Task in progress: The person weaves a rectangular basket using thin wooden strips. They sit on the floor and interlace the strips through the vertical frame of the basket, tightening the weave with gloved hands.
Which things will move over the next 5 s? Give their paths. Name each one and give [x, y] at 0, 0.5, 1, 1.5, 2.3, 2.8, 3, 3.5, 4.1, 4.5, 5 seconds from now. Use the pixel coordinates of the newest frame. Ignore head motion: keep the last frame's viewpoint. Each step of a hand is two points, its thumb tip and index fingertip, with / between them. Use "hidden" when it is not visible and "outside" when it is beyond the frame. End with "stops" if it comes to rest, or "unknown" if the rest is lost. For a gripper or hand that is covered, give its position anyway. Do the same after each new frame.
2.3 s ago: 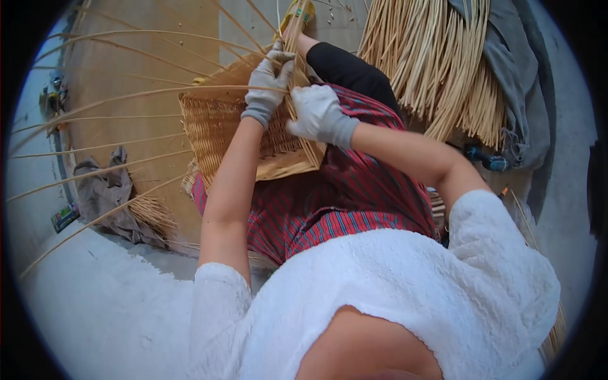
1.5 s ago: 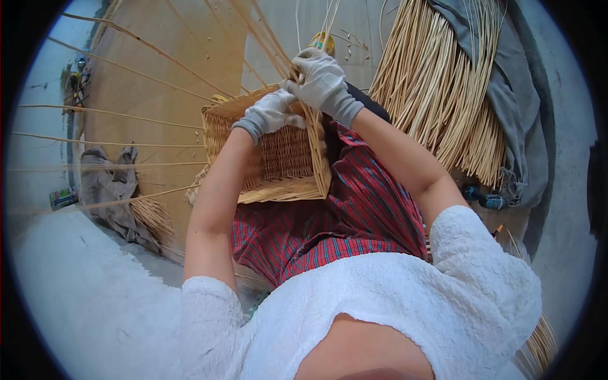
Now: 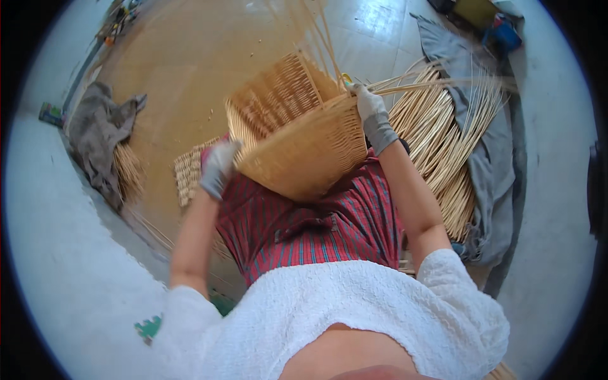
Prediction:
rectangular wicker basket: [296, 128] [274, 116] [273, 119] [284, 116] [277, 106] [288, 104] [287, 105] [287, 112] [289, 113] [284, 115] [281, 119]
left hand: [239, 147]/[242, 149] [302, 146]/[292, 116] [315, 108]/[319, 92] [331, 141]/[337, 127] [331, 136]/[337, 128] [342, 128]/[348, 125] [342, 136]/[348, 130] [343, 162]/[348, 142] [346, 157]/[345, 143] [347, 154]/[344, 143] [347, 151]/[342, 143]
right hand: [347, 85]/[345, 94] [342, 93]/[341, 85] [342, 108]/[338, 105] [351, 118]/[342, 114] [404, 174]/[390, 131] [470, 141]/[466, 113] [480, 125]/[477, 101] [522, 159]/[537, 138] [384, 145]/[387, 135] [394, 158]/[402, 152] [381, 143]/[383, 141]

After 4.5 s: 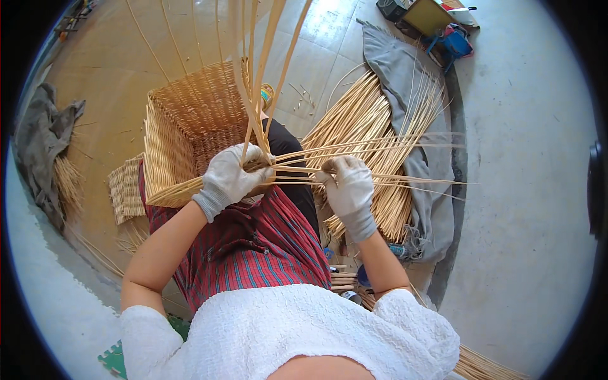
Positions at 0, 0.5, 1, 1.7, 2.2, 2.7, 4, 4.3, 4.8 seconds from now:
left hand: [269, 172]/[267, 160] [270, 169]/[265, 160] [274, 172]/[269, 159] [274, 175]/[280, 153] [262, 192]/[275, 150] [254, 185]/[264, 167] [249, 191]/[267, 168] [256, 189]/[274, 170] [256, 186]/[272, 165]
right hand: [321, 174]/[329, 167] [303, 164]/[305, 163] [278, 150]/[283, 145] [282, 87]/[273, 66] [281, 144]/[284, 142] [328, 148]/[329, 146] [271, 91]/[249, 79] [293, 81]/[295, 77] [282, 98]/[285, 95]

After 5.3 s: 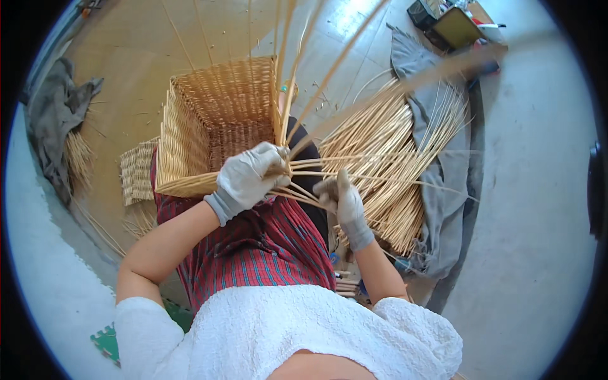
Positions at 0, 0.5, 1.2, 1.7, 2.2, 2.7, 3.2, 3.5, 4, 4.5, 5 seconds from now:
rectangular wicker basket: [223, 128] [238, 125] [240, 129] [234, 127] [233, 126] [228, 131] [212, 128] [212, 136] stops
left hand: [288, 181]/[282, 164] [282, 180]/[280, 167] [282, 184]/[287, 145] [266, 190]/[272, 170] [264, 180]/[273, 172] [259, 184]/[271, 178] [249, 148]/[251, 149] [253, 157]/[251, 155] [264, 162]/[253, 127] [258, 165]/[257, 137] [258, 166]/[259, 131]
right hand: [344, 169]/[323, 185] [289, 115]/[290, 125] [310, 56]/[300, 31] [282, 150]/[269, 118] [283, 159]/[292, 144] [264, 158]/[280, 167] [258, 178]/[277, 180] [282, 131]/[274, 125] [274, 60]/[276, 60] [312, 194]/[316, 180] [272, 147]/[276, 114]

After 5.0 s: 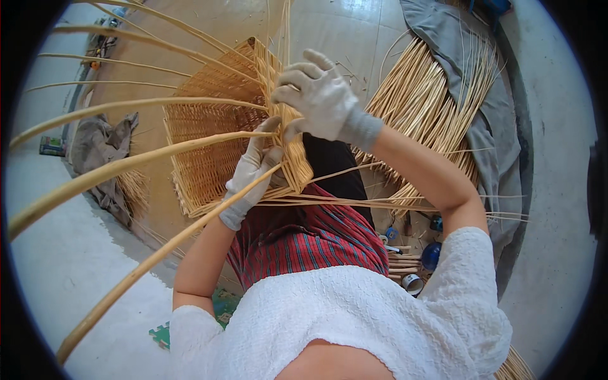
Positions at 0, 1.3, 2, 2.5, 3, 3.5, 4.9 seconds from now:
rectangular wicker basket: [236, 131] [234, 134] [238, 127] [240, 122] [239, 124] [251, 130] [249, 124]
left hand: [280, 149]/[276, 117] [276, 152]/[265, 124] [276, 139]/[276, 115] [278, 132]/[276, 107] [286, 123]/[283, 103] [305, 139]/[304, 118] [230, 141]/[272, 130]
right hand: [291, 129]/[285, 97] [245, 116]/[209, 103] [286, 125]/[275, 98] [280, 177]/[309, 162] [282, 172]/[301, 166] [291, 186]/[305, 174] [265, 169]/[241, 91]

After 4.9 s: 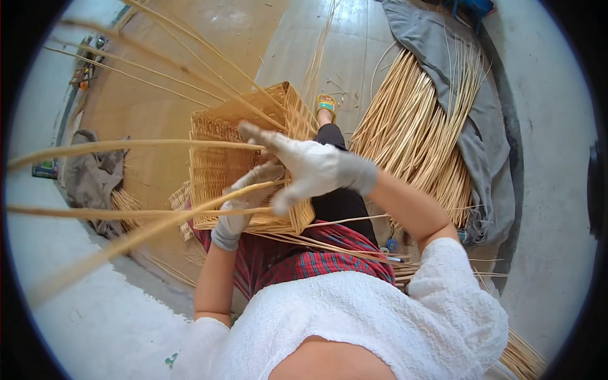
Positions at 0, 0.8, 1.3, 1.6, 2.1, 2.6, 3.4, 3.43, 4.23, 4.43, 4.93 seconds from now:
rectangular wicker basket: [252, 160] [251, 162] [251, 161] [251, 161] [248, 171] [260, 155] [278, 139] [278, 140] [263, 148] stops
pruning shears: [397, 258] [397, 258] [397, 258] [397, 258] [397, 258] [397, 258] [375, 256] [375, 252] [407, 202] [376, 174] [351, 171]
left hand: [237, 180]/[273, 162] [275, 173]/[286, 176] [291, 162]/[291, 151] [277, 153]/[291, 150] [284, 156]/[278, 134] [258, 181]/[260, 165] [301, 189]/[294, 179] [305, 189]/[300, 179] [377, 211]/[378, 196] [381, 195]/[373, 177] [381, 186]/[368, 167]
right hand: [276, 208]/[245, 131] [271, 171]/[240, 136] [302, 88]/[304, 78] [304, 109]/[311, 102] [265, 112]/[238, 103] [373, 164]/[375, 163] [371, 263]/[375, 261] [370, 261]/[373, 259] [393, 202]/[396, 187] [393, 175]/[399, 149] [387, 149]/[380, 135]

